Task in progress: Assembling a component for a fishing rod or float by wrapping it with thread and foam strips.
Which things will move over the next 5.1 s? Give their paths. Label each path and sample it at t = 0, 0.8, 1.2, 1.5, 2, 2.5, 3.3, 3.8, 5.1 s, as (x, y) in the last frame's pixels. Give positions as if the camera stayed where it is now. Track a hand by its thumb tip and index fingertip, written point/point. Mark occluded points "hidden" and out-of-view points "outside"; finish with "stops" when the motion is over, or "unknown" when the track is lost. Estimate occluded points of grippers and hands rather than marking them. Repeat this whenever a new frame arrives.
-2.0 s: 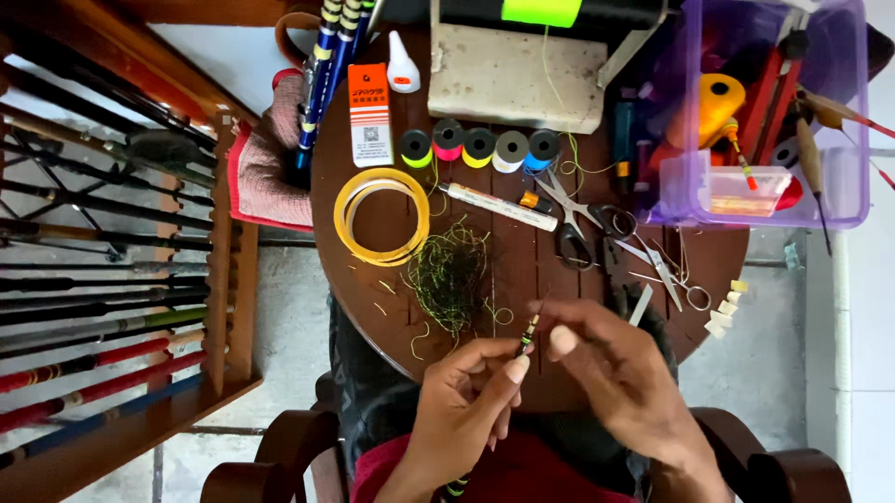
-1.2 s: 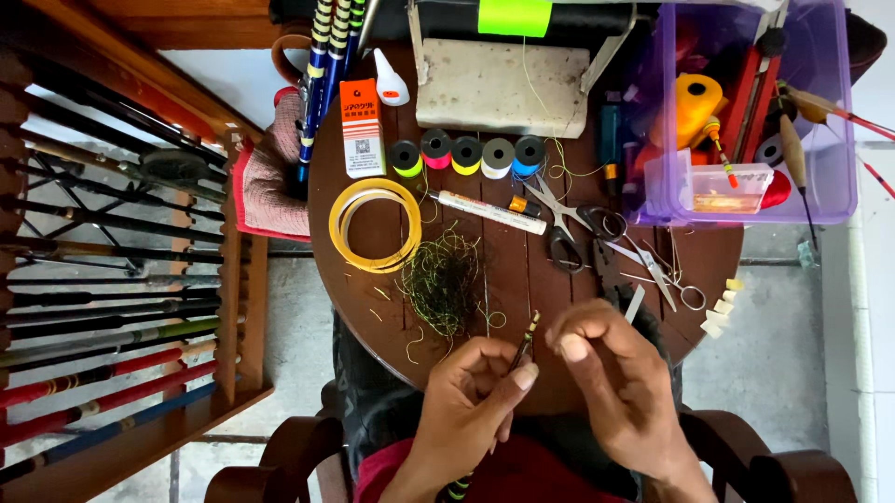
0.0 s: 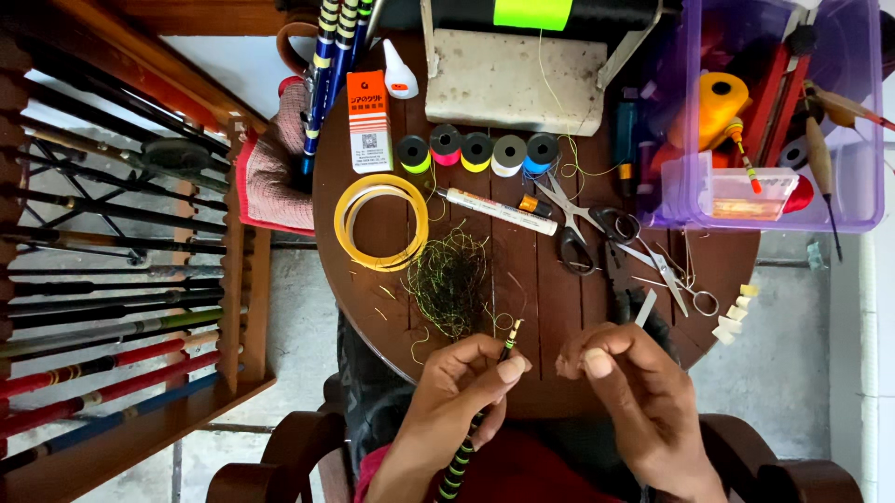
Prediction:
black rod section with green stripes: (491, 388) (488, 400) (489, 401) (489, 401) (488, 402) (487, 403) (495, 404) (471, 396) (503, 418)
silver cutter blade: (645, 310) (645, 310) (645, 310) (645, 310) (645, 310) (645, 310) (645, 310) (645, 310) (517, 388)
left hand: (520, 363)/(515, 375) (525, 366)/(518, 373) (528, 369)/(528, 369) (529, 366)/(528, 380) (529, 369)/(525, 380) (528, 369)/(524, 379) (538, 371)/(517, 403) (515, 360)/(513, 371) (550, 410)/(530, 424)
right hand: (597, 359)/(585, 371) (600, 366)/(584, 377) (603, 374)/(589, 388) (610, 383)/(600, 397) (611, 385)/(600, 402) (638, 377)/(619, 384) (525, 361)/(574, 364) (661, 323)/(672, 321) (563, 388)/(548, 379)

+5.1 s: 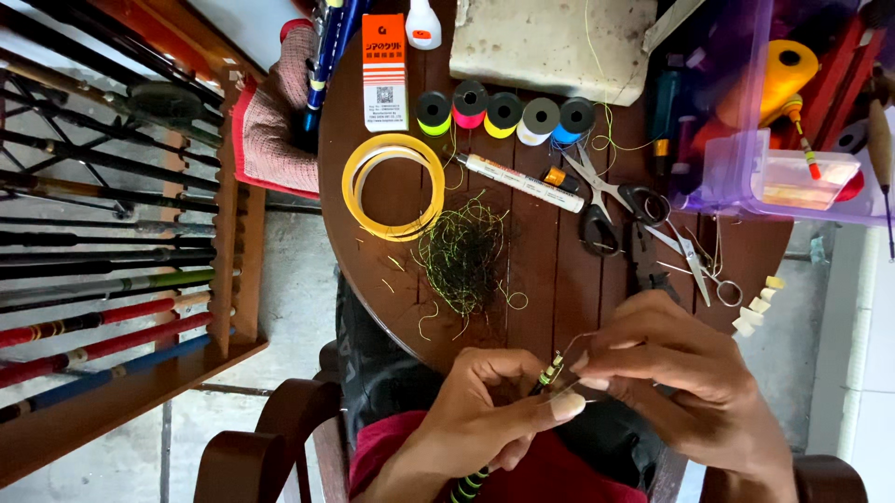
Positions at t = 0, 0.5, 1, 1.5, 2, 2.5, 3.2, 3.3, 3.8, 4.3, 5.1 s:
black rod section with green stripes: (524, 408) (526, 406) (527, 404) (492, 386) (478, 362) (489, 378) (500, 373) (500, 372) (501, 372) (486, 365) (507, 371)
silver cutter blade: (565, 387) (564, 379) (573, 367) (695, 282) (691, 312) stops
short strand of yellow-green thread: hidden hidden hidden hidden hidden hidden (561, 349) (564, 349) (562, 340) (553, 316) (540, 284)
left hand: (576, 403)/(553, 415) (579, 400)/(556, 412) (579, 399)/(561, 409) (550, 364)/(539, 378) (519, 322)/(505, 336) (522, 349)/(506, 289) (530, 349)/(513, 353) (530, 349)/(512, 350) (529, 354)/(524, 328) (518, 348)/(513, 315) (533, 354)/(533, 313)
right hand: (596, 382)/(581, 372) (585, 379)/(575, 364) (588, 378)/(575, 365) (684, 324)/(695, 306) (643, 320)/(652, 317) (521, 327)/(529, 338) (593, 349)/(576, 368) (602, 350)/(584, 370) (620, 342)/(606, 363) (661, 338)/(648, 361) (535, 324)/(536, 344)

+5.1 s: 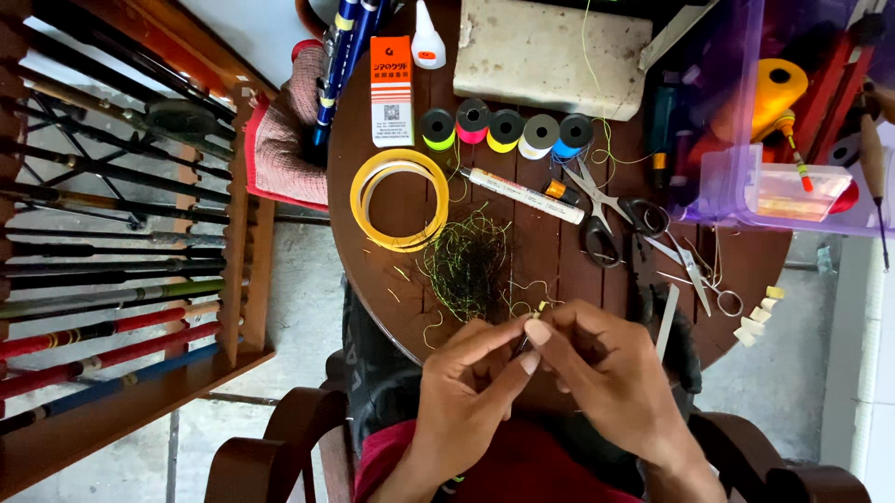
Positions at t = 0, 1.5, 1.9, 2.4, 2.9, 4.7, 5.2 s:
black rod section with green stripes: (506, 374) (502, 373) (484, 361) (481, 363) (504, 380) (474, 372) (480, 371)
left hand: (531, 358)/(531, 318) (523, 350)/(520, 335) (507, 340)/(502, 328) (502, 343)/(495, 326) (528, 366)/(521, 349) (482, 316)/(497, 328) (491, 319)/(497, 332)
right hand: (533, 329)/(534, 349) (636, 345)/(617, 348) (711, 361)/(700, 357) (529, 353)/(525, 303) (559, 329)/(539, 338) (673, 478)/(659, 453) unknown

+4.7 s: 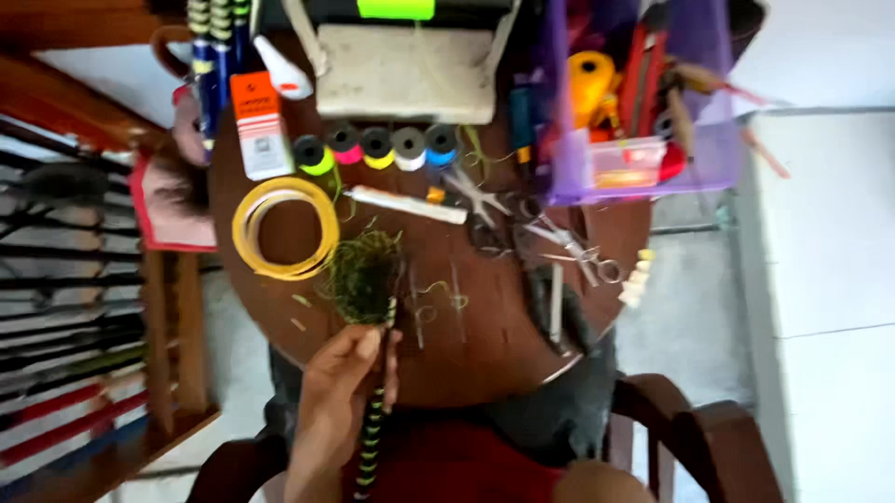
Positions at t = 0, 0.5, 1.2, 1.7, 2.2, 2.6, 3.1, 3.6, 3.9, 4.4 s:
black rod section with green stripes: (378, 391) (381, 390) (373, 417) (401, 396) (402, 374) (406, 370) (411, 377) (417, 392) (410, 391) (418, 393)
silver cutter blade: (557, 303) (557, 303) (557, 303) (557, 303) (557, 303) (554, 306) (556, 306) (464, 286) (448, 305) (460, 330)
left hand: (377, 335)/(398, 344) (385, 337)/(395, 348) (364, 344)/(374, 372) (383, 359)/(409, 353) (411, 360)/(417, 360) (413, 366)/(416, 314) (414, 374)/(423, 325) (426, 389)/(436, 339) (420, 374)/(423, 331) (420, 378)/(429, 356)

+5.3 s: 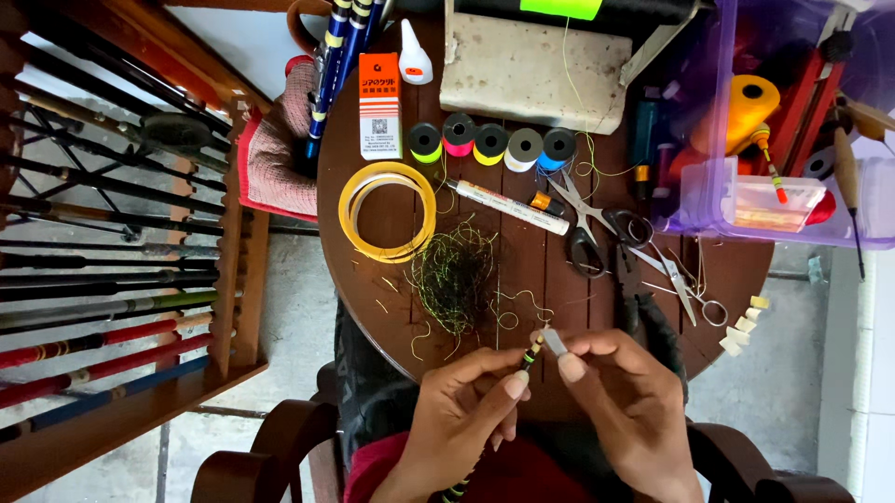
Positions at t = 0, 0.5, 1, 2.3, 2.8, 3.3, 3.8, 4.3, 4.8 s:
silver cutter blade: (558, 348) (566, 352) (543, 351) (546, 356) (547, 351) (551, 353) (546, 354) (545, 352) (657, 339)
right hand: (569, 361)/(563, 352) (579, 367)/(579, 366) (566, 376)/(557, 355) (560, 378)/(553, 363) (560, 377)/(554, 365) (569, 381)/(562, 360) (563, 379)/(556, 361) (557, 376)/(552, 358) (658, 356)/(656, 345)

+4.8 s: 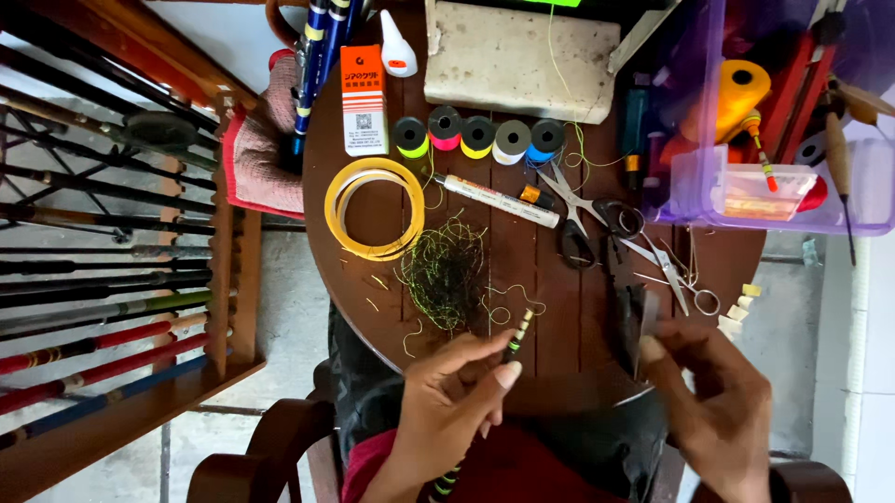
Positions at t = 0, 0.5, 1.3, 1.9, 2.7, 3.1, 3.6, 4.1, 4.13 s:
left hand: (512, 376)/(517, 337) (505, 367)/(508, 328) (518, 375)/(514, 337) (506, 369)/(508, 356) (517, 374)/(515, 361) (519, 370)/(514, 349) (515, 372)/(520, 352) (512, 366)/(510, 364) (512, 366)/(506, 365)
right hand: (648, 348)/(646, 336) (642, 338)/(655, 336) (521, 350)/(532, 356) (544, 357)/(543, 329) (539, 349)/(540, 361) (557, 355)/(546, 364) (577, 354)/(559, 366) (590, 360)/(583, 377) (591, 360)/(582, 378)

